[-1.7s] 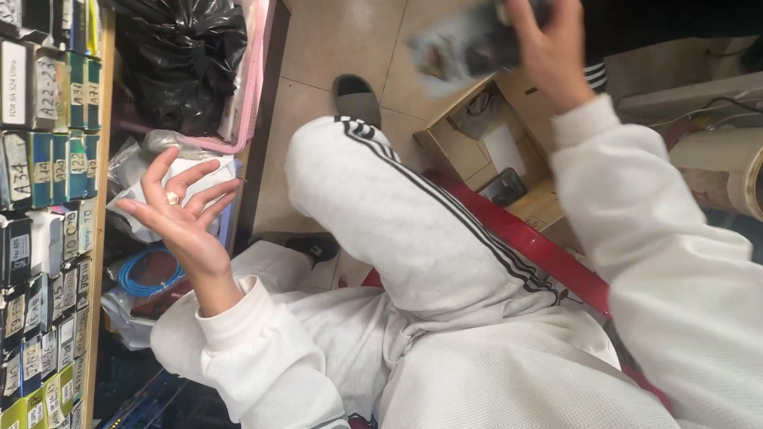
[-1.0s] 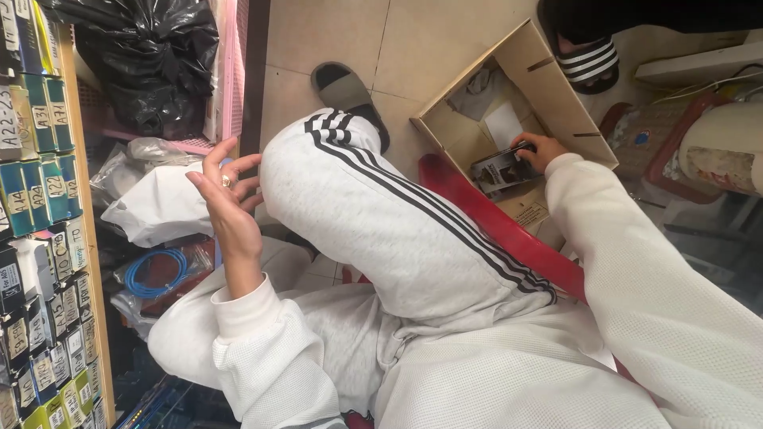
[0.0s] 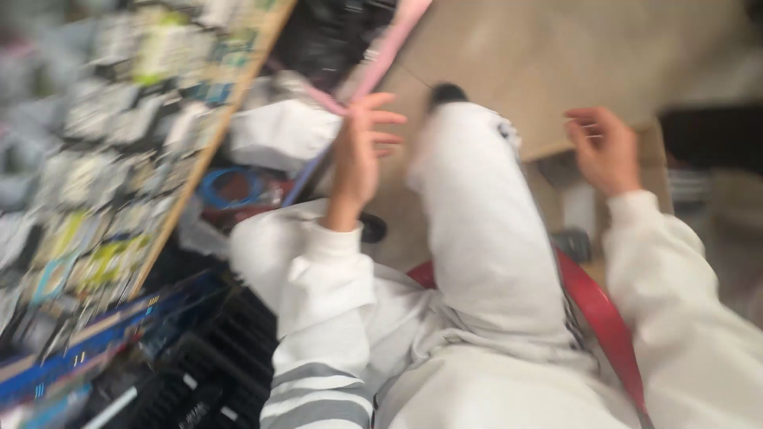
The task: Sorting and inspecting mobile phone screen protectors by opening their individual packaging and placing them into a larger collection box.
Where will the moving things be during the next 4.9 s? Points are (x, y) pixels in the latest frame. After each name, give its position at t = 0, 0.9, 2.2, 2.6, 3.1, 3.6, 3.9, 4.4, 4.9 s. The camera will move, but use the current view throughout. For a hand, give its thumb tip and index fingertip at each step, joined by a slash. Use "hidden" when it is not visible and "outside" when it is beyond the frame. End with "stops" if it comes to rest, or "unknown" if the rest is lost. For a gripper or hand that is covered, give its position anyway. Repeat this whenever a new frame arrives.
black HD Glass box: hidden (5, 335) (195, 254) (277, 50) (322, 33) (319, 41) (322, 42) (318, 38) (318, 34)
left hand: (349, 109)/(387, 99) (67, 330)/(102, 302) (175, 298)/(191, 284) (202, 87)/(258, 99) (289, 97)/(325, 94) (304, 116)/(325, 93) (316, 120)/(329, 96) (304, 116)/(318, 97) (314, 119)/(323, 101)
right hand: (569, 129)/(566, 119) (308, 175)/(300, 155) (265, 150)/(271, 144) outside outside outside outside outside outside

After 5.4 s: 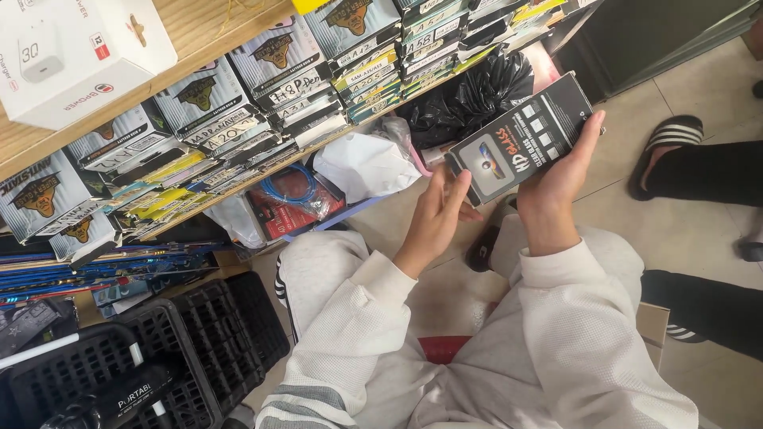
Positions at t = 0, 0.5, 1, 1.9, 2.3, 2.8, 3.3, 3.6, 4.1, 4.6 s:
black HD Glass box: (522, 141) (527, 133) (540, 135) (477, 155) (503, 143) (524, 138) (553, 129) (568, 125) (568, 128) (593, 120)
left hand: (467, 174)/(464, 162) (442, 164)/(452, 142) (452, 171)/(452, 162) (431, 171)/(460, 172) (440, 167)/(460, 171) (443, 163)/(460, 167) (436, 159)/(450, 165) (426, 158)/(444, 164) (438, 155)/(438, 147) (441, 157)/(437, 148)
right hand: (605, 104)/(561, 104) (582, 103)/(534, 80) (600, 114)/(550, 92) (457, 164)/(479, 117) (508, 132)/(517, 113) (565, 117)/(526, 104) (608, 112)/(566, 88) (623, 111)/(593, 83) (627, 113)/(597, 86) (660, 107)/(610, 80)

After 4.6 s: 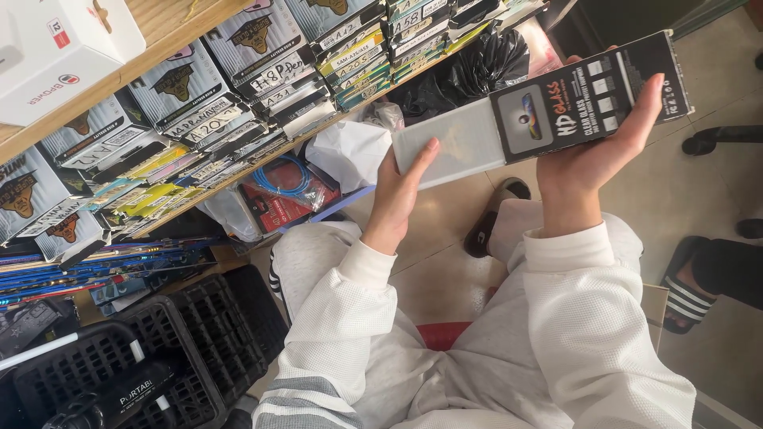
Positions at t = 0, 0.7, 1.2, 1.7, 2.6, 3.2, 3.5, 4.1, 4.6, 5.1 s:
black HD Glass box: (589, 98) (626, 98) (640, 94) (660, 157) (604, 352) (600, 329) (584, 338) hidden hidden hidden
stack of white-sleeved screen protectors: (448, 144) (424, 125) (411, 139) (400, 152) (447, 161) (446, 161) (441, 160) (405, 165) (394, 176) (425, 179)
left hand: (433, 142)/(429, 133) (396, 130)/(384, 115) (367, 131)/(375, 106) (374, 130)/(392, 123) (460, 127)/(434, 137) (457, 128)/(432, 137) (448, 128)/(429, 139) (388, 133)/(394, 140) (390, 140)/(377, 135) (428, 143)/(417, 139)
right hand: (659, 81)/(606, 54) (699, 82)/(644, 51) (711, 80)/(654, 44) (718, 126)/(677, 119) (613, 342)/(603, 340) (605, 347)/(606, 347) (596, 344)/(595, 348) (639, 182)/(626, 165) (412, 121)/(411, 119) (443, 140)/(445, 114)

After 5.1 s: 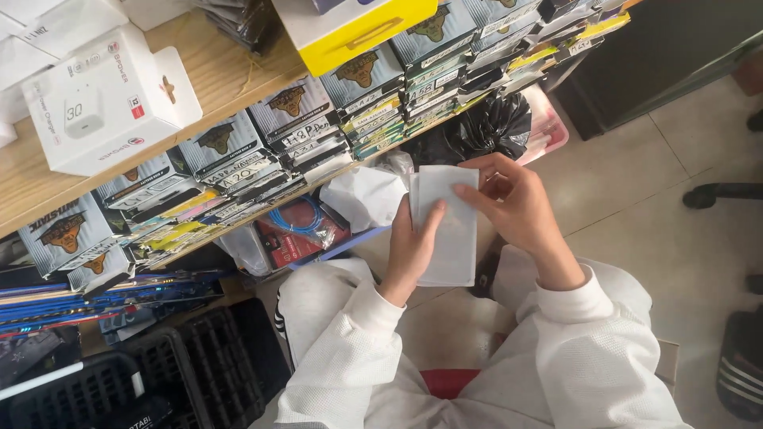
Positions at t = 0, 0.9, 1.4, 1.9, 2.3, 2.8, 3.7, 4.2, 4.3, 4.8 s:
black Super Glass screen protector with gold gorilla logo: hidden hidden hidden hidden (486, 169) (499, 141) (477, 166) (459, 153) stops
left hand: (449, 195)/(437, 189) (415, 197)/(419, 173) (443, 202)/(445, 194) (459, 211)/(454, 204) (467, 217)/(462, 213) (462, 213)/(459, 216) (439, 203)/(446, 196) (424, 197)/(434, 192) stops
right hand: (461, 192)/(464, 169) (473, 179)/(471, 161) (474, 180)/(474, 169) (474, 186)/(474, 194) (502, 155)/(496, 164) (510, 148)/(500, 147) (496, 152)/(532, 103) (446, 215)/(424, 195) (455, 202)/(435, 182) (457, 208)/(436, 177)

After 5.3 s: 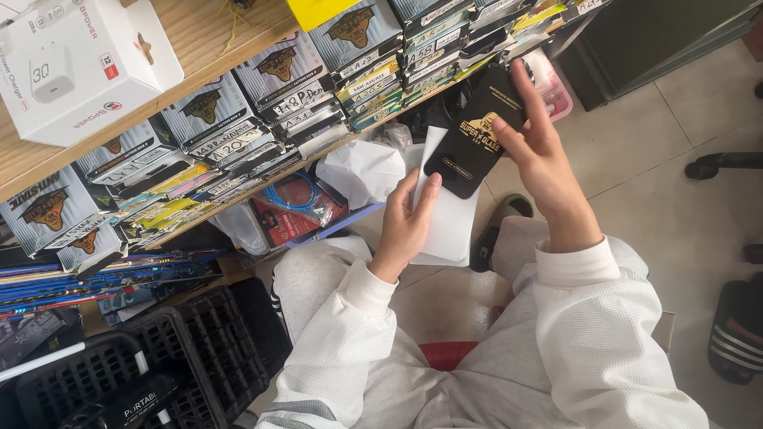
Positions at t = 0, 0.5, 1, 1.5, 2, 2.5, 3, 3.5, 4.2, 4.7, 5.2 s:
black Super Glass screen protector with gold gorilla logo: (480, 131) (471, 126) (464, 123) (475, 128) (461, 120) (455, 118) (457, 117) (459, 118) (454, 120) (454, 115) (472, 127)
left hand: (438, 176)/(446, 171) (431, 173)/(438, 164) (425, 171)/(432, 163) (433, 175)/(441, 171) (422, 168)/(432, 170) (417, 168)/(427, 168) (418, 168)/(428, 173) (420, 170)/(430, 167) (417, 165)/(427, 170) (414, 169)/(424, 174) (429, 172)/(437, 178)
right hand: (496, 123)/(511, 68) (458, 173)/(436, 145) (451, 191)/(426, 159) (492, 131)/(504, 73) (470, 168)/(445, 144) (467, 181)/(441, 147) (483, 155)/(466, 119) (457, 211)/(424, 178) (465, 192)/(443, 135) (461, 207)/(430, 182) (484, 144)/(497, 80)

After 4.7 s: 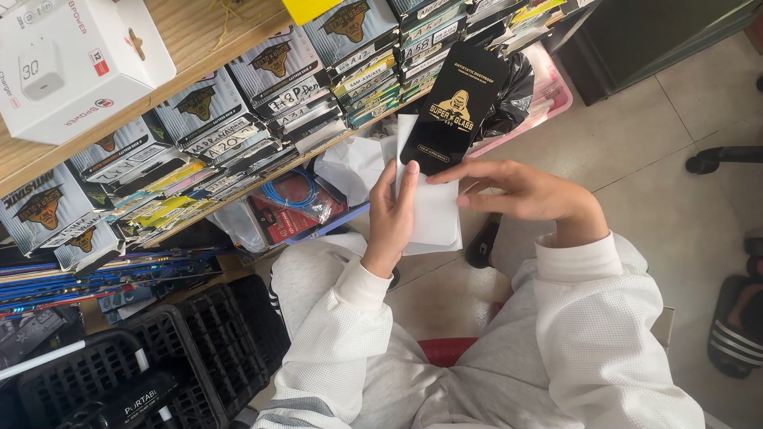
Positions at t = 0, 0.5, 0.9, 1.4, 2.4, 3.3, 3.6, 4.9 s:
black Super Glass screen protector with gold gorilla logo: (452, 111) (469, 122) (466, 120) (475, 125) (466, 124) stops
left hand: (412, 166)/(422, 170) (426, 169)/(435, 175) (423, 168)/(432, 167) (430, 172)/(435, 178) (427, 168)/(434, 161) stops
right hand: (459, 203)/(428, 179) (481, 139)/(495, 74) (455, 186)/(428, 149) (468, 146)/(470, 90) (478, 141)/(489, 76) (490, 123)/(500, 64) (455, 166)/(442, 117) (462, 148)/(460, 97)

